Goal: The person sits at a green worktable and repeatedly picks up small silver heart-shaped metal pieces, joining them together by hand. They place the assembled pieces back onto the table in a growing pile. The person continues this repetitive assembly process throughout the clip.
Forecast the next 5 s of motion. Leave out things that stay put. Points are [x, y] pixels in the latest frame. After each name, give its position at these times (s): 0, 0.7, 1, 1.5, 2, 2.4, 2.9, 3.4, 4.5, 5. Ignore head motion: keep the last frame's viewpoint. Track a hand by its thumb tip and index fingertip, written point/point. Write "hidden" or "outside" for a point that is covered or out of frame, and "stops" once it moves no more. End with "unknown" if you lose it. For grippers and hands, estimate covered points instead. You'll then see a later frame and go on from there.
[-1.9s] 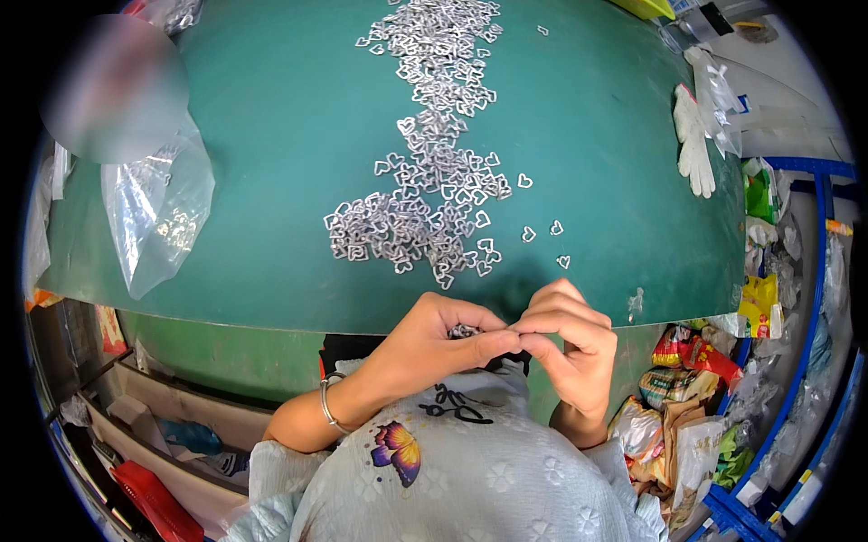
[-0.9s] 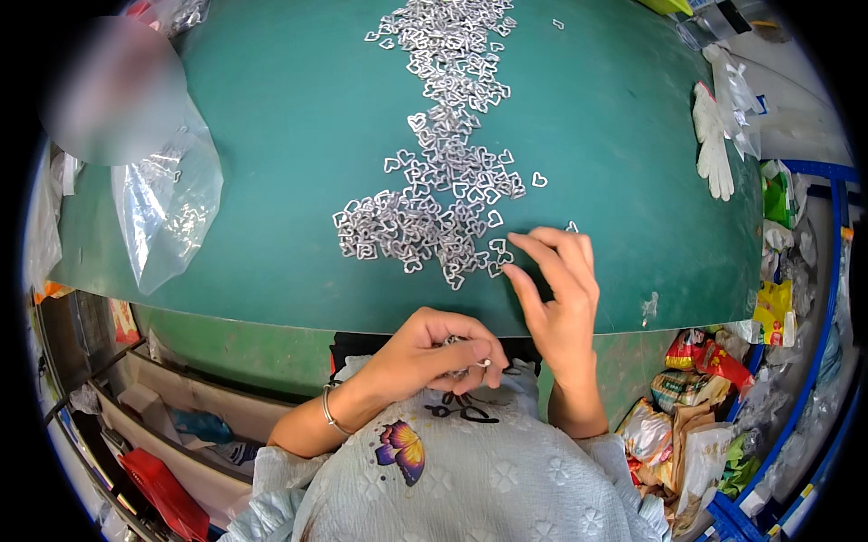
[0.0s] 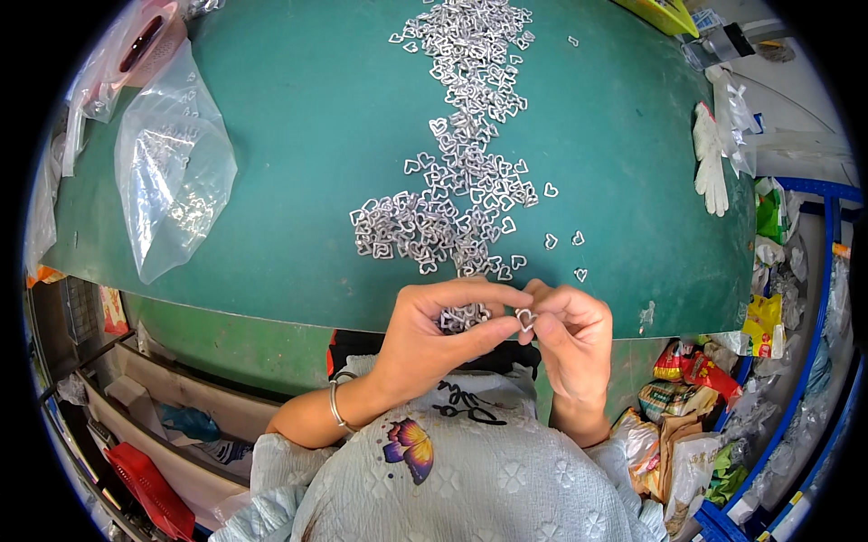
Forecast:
handful of silver metal hearts: [464, 317] [458, 314] [467, 313] [479, 322] [487, 340] [484, 311] [497, 327] [496, 334] stops
silver metal heart: [580, 274] [580, 274] [580, 274] [580, 274] [580, 274] [569, 300] [556, 333] [561, 346] stops
left hand: [507, 327]/[519, 303] [504, 314]/[516, 318] [509, 314]/[516, 312] [515, 313]/[525, 331] [516, 312]/[533, 328] [518, 306]/[530, 316] [535, 331]/[546, 335] [537, 334]/[551, 351] [533, 335]/[546, 343] [534, 346]/[545, 344]
right hand: [533, 320]/[529, 323] [529, 323]/[526, 327] [526, 316]/[523, 323] [522, 330]/[536, 315] [576, 293]/[593, 274] [565, 306]/[578, 291] [541, 342]/[567, 317] [544, 354]/[569, 329] [542, 350]/[561, 324] [540, 354]/[561, 328]

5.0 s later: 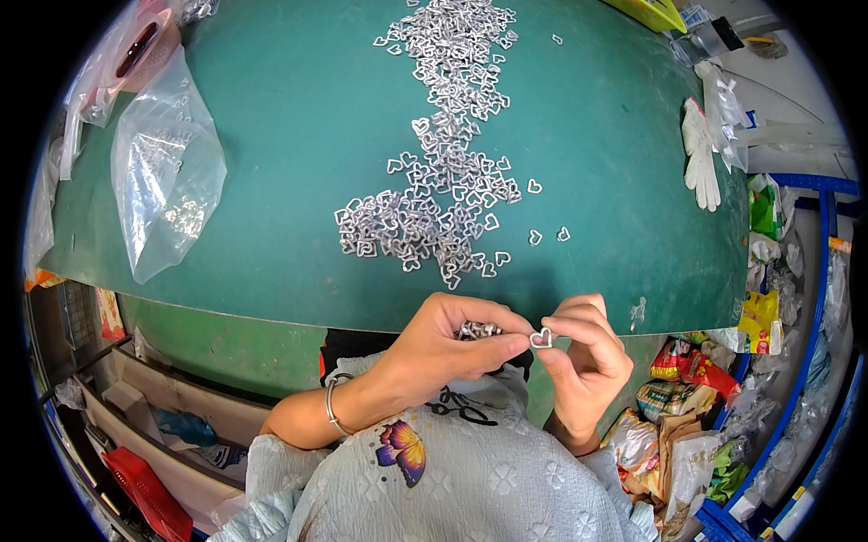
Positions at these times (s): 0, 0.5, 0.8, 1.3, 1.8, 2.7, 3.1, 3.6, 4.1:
handful of silver metal hearts: [479, 331] [479, 330] [478, 330] [475, 332] [472, 323] [468, 301] [481, 306] stops
silver metal heart: [563, 234] [563, 234] [563, 234] [563, 234] [563, 234] [562, 252] [539, 305] [538, 312] [537, 314]
left hand: [517, 341]/[530, 339] [517, 343]/[530, 342] [517, 345]/[527, 342] [520, 347]/[523, 345] [521, 336]/[527, 324] [503, 299]/[520, 299] [518, 312]/[524, 303] [517, 313]/[526, 309] [518, 306]/[530, 312]
right hand: [524, 349]/[545, 322] [520, 357]/[546, 328] [519, 358]/[546, 328] [521, 353]/[542, 330] [535, 332]/[530, 335] [554, 263]/[567, 248] [525, 320]/[542, 295] [531, 323]/[545, 300] [535, 321]/[545, 308]

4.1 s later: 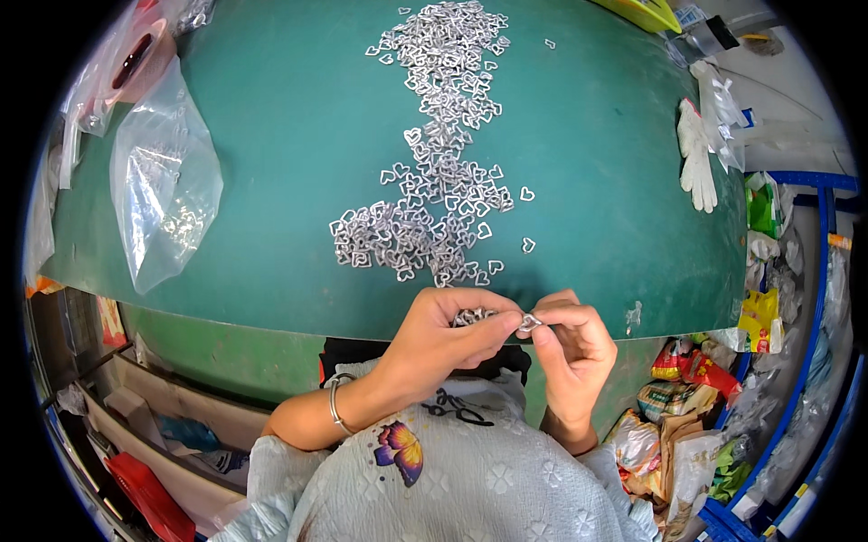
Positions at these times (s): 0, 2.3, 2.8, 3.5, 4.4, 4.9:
handful of silver metal hearts: [472, 317] [456, 307] [468, 289] [474, 318] [470, 318] [457, 328]
silver metal heart: [528, 245] [530, 245] [551, 292] [534, 319] [511, 312] hidden
left hand: [510, 315]/[522, 320] [474, 277]/[488, 281] [502, 291]/[513, 276] [515, 325]/[529, 304] [499, 304]/[520, 307] [474, 273]/[477, 318]
right hand: [528, 329]/[537, 316] [527, 260]/[539, 242] [564, 295]/[536, 280] [543, 311]/[535, 311] [512, 317]/[523, 309] [531, 216]/[543, 192]

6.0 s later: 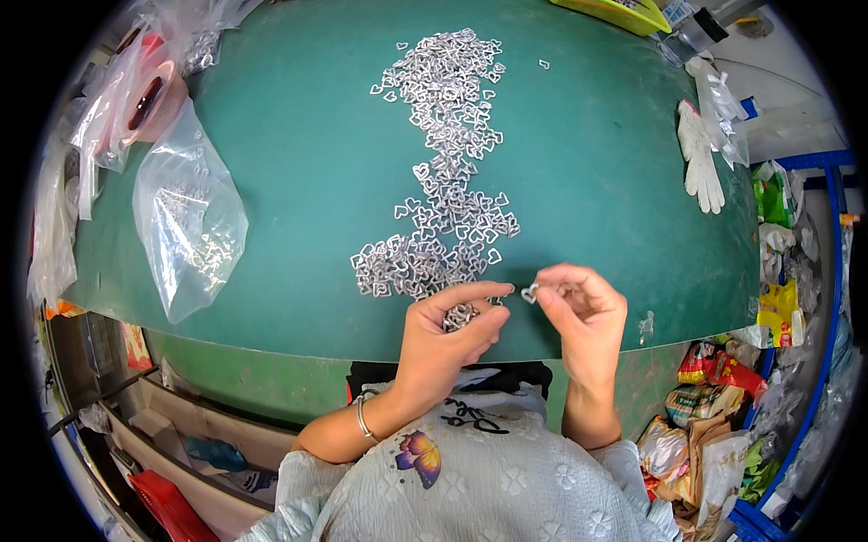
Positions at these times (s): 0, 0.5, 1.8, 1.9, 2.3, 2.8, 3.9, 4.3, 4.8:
handful of silver metal hearts: [460, 317] [468, 330] [421, 301] [422, 309] [419, 321] [220, 271] hidden hidden hidden
silver metal heart: [529, 293] [526, 328] hidden hidden hidden hidden hidden hidden hidden
small cluster of silver metal hearts: hidden hidden hidden hidden [515, 229] [539, 244] [532, 247] stops
left hand: [497, 312]/[504, 292] [507, 327]/[519, 323] [416, 254]/[439, 290] [421, 259]/[445, 293] [418, 265]/[429, 306] [200, 248]/[205, 238] [178, 211]/[173, 193] [309, 283]/[307, 274] [463, 345]/[461, 299]
right hand: [536, 293]/[540, 274] [533, 326]/[534, 305] [473, 142]/[464, 96] [463, 176]/[451, 127] [521, 236]/[522, 227] [541, 248]/[545, 232] [470, 302]/[460, 284] [524, 258]/[519, 245] [514, 318]/[507, 294]

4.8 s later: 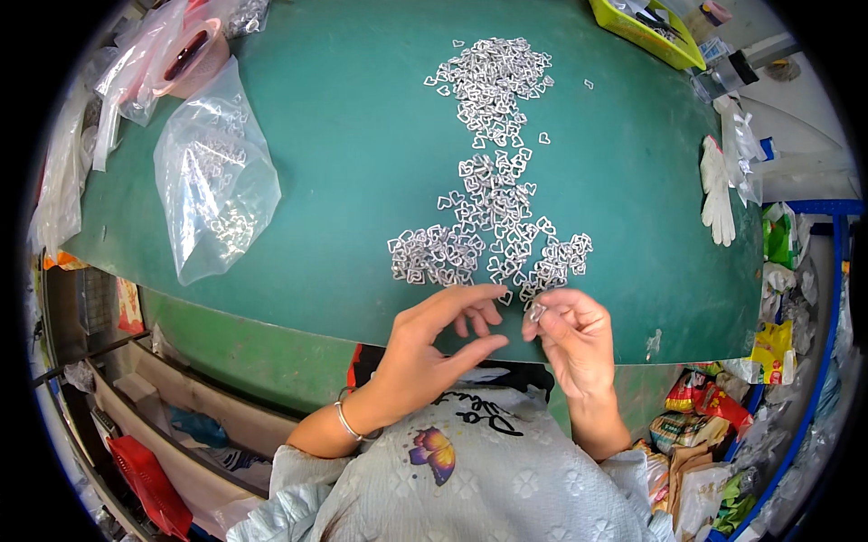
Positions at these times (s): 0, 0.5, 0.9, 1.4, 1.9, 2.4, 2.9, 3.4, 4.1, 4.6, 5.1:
silver metal heart: [536, 313] [522, 335] [522, 340] [524, 338] [497, 335] [500, 331] [486, 326] [486, 333] hidden hidden hidden
silver metal heart: hidden hidden hidden hidden hidden [554, 284] [528, 330] [527, 334] [516, 335] hidden hidden
left hand: [494, 340]/[500, 294] [509, 350]/[516, 321] [505, 343]/[509, 337] [508, 344]/[515, 338] [503, 339]/[501, 335] [508, 336]/[520, 322] [516, 343]/[523, 330] [517, 340]/[526, 341] [514, 333]/[534, 337] [505, 328]/[528, 309] [489, 315]/[512, 298]
right hand: [544, 319]/[540, 296] [526, 340]/[527, 321] [521, 340]/[524, 331] [528, 334]/[526, 333] [556, 303]/[557, 297] [551, 292]/[560, 282] [535, 338]/[537, 328] [526, 342]/[540, 331] [556, 303]/[569, 277] [567, 279]/[569, 268] [559, 284]/[567, 274]

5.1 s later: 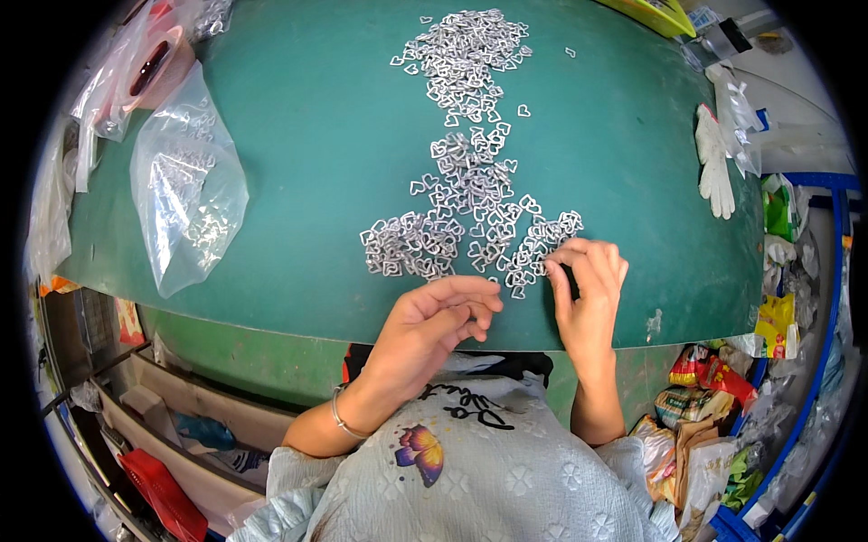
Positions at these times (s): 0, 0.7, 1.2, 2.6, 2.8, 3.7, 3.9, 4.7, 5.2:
silver metal heart: [548, 260] [524, 316] [515, 324] hidden hidden hidden hidden hidden hidden
silver metal heart: hidden hidden hidden hidden [570, 252] [562, 286] [532, 315] [528, 324] [507, 341]
small bunch of silver metal hearts: hidden hidden [464, 323] [482, 327] [481, 328] [479, 316] [482, 319] hidden hidden
left hand: [471, 306]/[496, 286] [515, 336]/[523, 293] [513, 340]/[519, 312] [484, 301]/[512, 324] [491, 299]/[520, 303] [519, 317]/[529, 291] [523, 332]/[536, 297] [513, 323]/[533, 326] [503, 329]/[517, 338]
right hand: [548, 267]/[556, 256] [531, 308]/[534, 289] [518, 336]/[528, 302] [557, 256]/[565, 231] [574, 260]/[580, 244] [564, 295]/[563, 278] [542, 326]/[535, 312] [530, 328]/[534, 313] [584, 278]/[589, 263]

